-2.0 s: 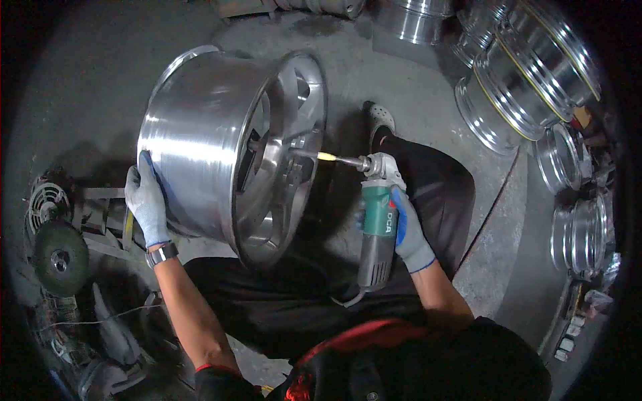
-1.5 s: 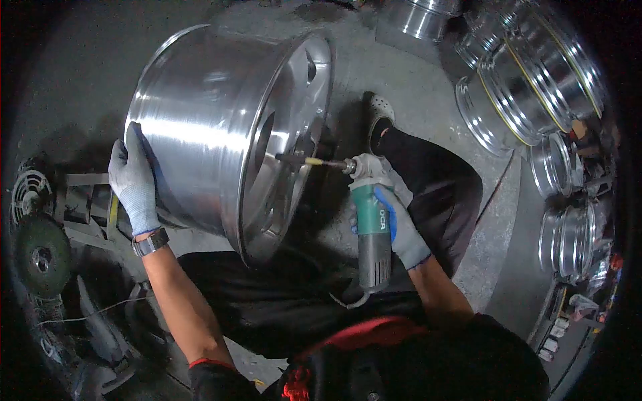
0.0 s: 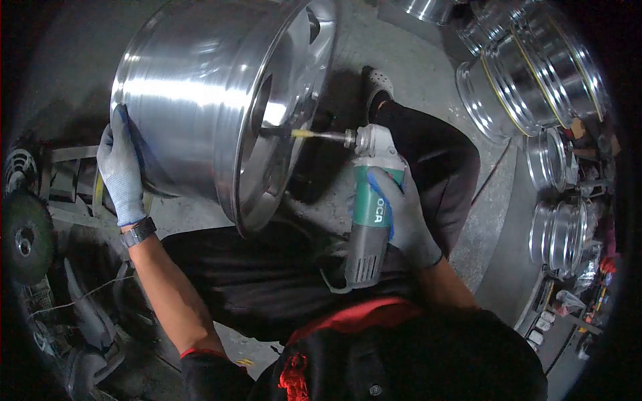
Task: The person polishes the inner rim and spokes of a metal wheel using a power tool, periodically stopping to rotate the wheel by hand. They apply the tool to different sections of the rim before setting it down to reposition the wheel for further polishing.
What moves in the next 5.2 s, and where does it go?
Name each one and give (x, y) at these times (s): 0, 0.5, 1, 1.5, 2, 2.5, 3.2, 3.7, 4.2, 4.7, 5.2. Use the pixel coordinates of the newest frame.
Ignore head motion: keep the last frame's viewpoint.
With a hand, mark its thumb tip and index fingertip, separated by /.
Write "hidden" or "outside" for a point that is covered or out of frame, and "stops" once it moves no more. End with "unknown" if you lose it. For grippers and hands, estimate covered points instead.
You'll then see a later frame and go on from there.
green and grey angle grinder with polishing bit: (372, 203) (365, 208) (362, 206) (362, 216) (364, 206) (366, 204) (369, 200) (368, 195) (367, 199) (360, 198) (361, 204)
left hand: (117, 108)/(126, 116) (119, 130)/(123, 132) (119, 131)/(127, 130) (120, 129)/(126, 128) (120, 129)/(124, 133) (121, 118)/(124, 124) (119, 104)/(123, 113) (119, 111)/(123, 120) (117, 113)/(121, 119) (119, 114)/(124, 124) (117, 112)/(126, 121)
right hand: (381, 165)/(377, 152) (368, 175)/(370, 158) (367, 173)/(365, 161) (367, 184)/(364, 172) (373, 172)/(368, 163) (374, 167)/(365, 162) (378, 159)/(371, 155) (365, 165)/(370, 148) (369, 168)/(377, 147) (368, 160)/(365, 150) (369, 168)/(365, 158)

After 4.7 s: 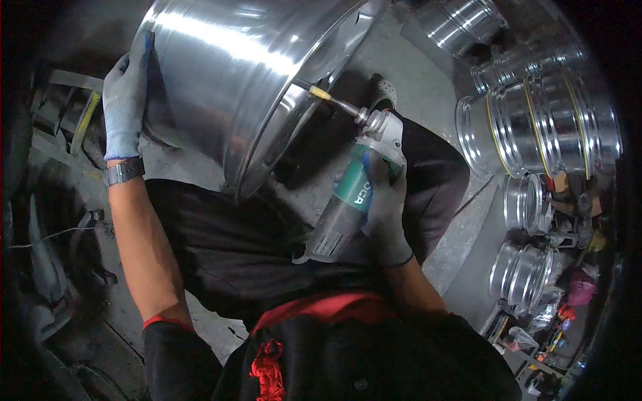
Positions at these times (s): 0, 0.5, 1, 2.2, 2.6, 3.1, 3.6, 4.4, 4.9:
green and grey angle grinder with polishing bit: (357, 185) (355, 194) (358, 192) (359, 193) (360, 186) (362, 180) (364, 177) (373, 170) (385, 155)
left hand: (145, 35)/(140, 52) (144, 33)/(143, 51) (143, 42)/(137, 51) (143, 43)/(143, 50) (140, 44)/(139, 53) (144, 27)/(140, 44) (141, 28)/(136, 44) (153, 14)/(133, 28) outside/(140, 6)
right hand: (375, 151)/(372, 143) (371, 160)/(367, 151) (379, 161)/(368, 155) (375, 158)/(357, 155) (376, 153)/(352, 155) (381, 148)/(351, 150) (387, 149)/(355, 147) (388, 139)/(373, 131) (395, 132)/(398, 118)

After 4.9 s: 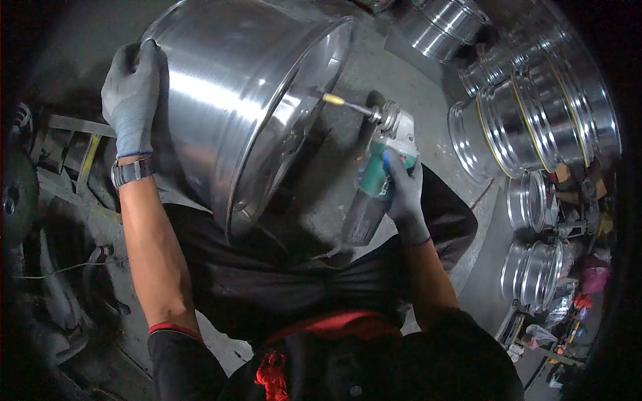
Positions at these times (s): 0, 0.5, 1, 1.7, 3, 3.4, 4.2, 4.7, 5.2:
large silver spoked wheel: (239, 105) (241, 104) (239, 108) (241, 101) (243, 98) (244, 95) (244, 87) (241, 91) (240, 94)
green and grey angle grinder with polishing bit: (378, 174) (377, 179) (370, 191) (371, 190) (371, 185) (367, 196) stops
left hand: (153, 37)/(130, 44) (149, 35)/(138, 31) (144, 46)/(137, 40) (151, 37)/(142, 33) (151, 36)/(143, 31) (151, 37)/(142, 34) (151, 37)/(143, 37) (146, 43)/(137, 44) (147, 44)/(139, 45)
right hand: (385, 151)/(387, 136) (381, 151)/(388, 136) (374, 166)/(387, 148) (374, 162)/(388, 146) (381, 154)/(391, 141) (371, 166)/(381, 152) (372, 168)/(373, 157) (374, 164)/(384, 150) (372, 167)/(383, 150)

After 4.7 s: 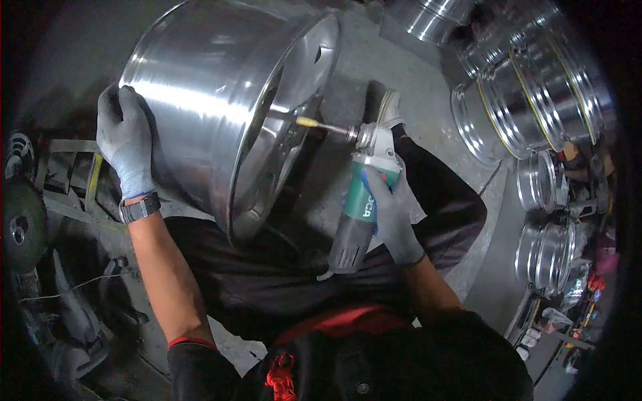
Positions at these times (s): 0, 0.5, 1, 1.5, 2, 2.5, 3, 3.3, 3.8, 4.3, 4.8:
green and grey angle grinder with polishing bit: (363, 196) (363, 194) (366, 195) (366, 194) (365, 196) (364, 198) (364, 197) (362, 200) (361, 200) (366, 196) (374, 176)
left hand: (125, 83)/(118, 82) (127, 84)/(120, 82) (126, 85)/(119, 83) (120, 88)/(113, 83) (123, 88)/(116, 84) (119, 96)/(114, 92) (122, 92)/(114, 89) (128, 75)/(122, 73) (125, 88)/(119, 87) (120, 90)/(115, 88) (129, 70)/(121, 66)
right hand: (365, 169)/(377, 151) (365, 171)/(376, 150) (364, 168)/(377, 146) (366, 167)/(378, 146) (363, 171)/(376, 147) (363, 173)/(373, 152) (370, 169)/(373, 155) (362, 176)/(367, 160) (364, 176)/(361, 164) (374, 167)/(368, 157) (381, 147)/(389, 132)

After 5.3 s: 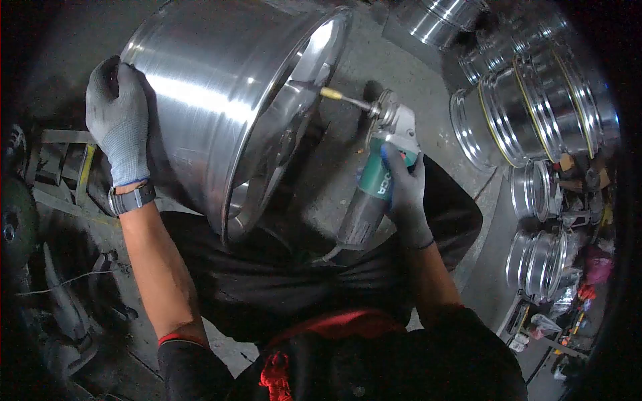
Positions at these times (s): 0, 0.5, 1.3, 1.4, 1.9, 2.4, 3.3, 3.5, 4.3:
green and grey angle grinder with polishing bit: (379, 174) (392, 146) (404, 135) (403, 136) (397, 144) (386, 164) (385, 164) (397, 143) (378, 169)
right hand: (386, 145)/(393, 133) (409, 115)/(401, 108) (415, 102)/(407, 97) (414, 103)/(406, 98) (403, 114)/(410, 104) (391, 133)/(402, 119) (390, 135)/(398, 121) (412, 109)/(409, 103) (385, 138)/(393, 126)

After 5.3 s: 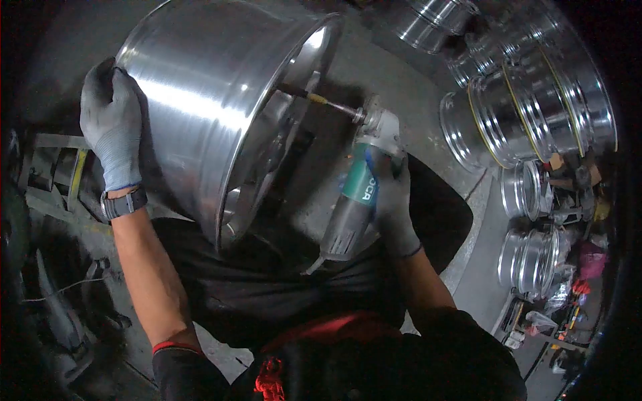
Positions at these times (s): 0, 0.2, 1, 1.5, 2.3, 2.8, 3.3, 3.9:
green and grey angle grinder with polishing bit: (362, 181) (363, 180) (367, 180) (376, 158) (386, 146) (374, 169) (385, 152) (388, 140)
right hand: (371, 149)/(378, 136) (372, 148)/(381, 137) (376, 148)/(381, 137) (395, 129)/(381, 125) (404, 111)/(387, 109) (382, 137)/(377, 133) (394, 123)/(388, 116) (400, 107)/(392, 103)

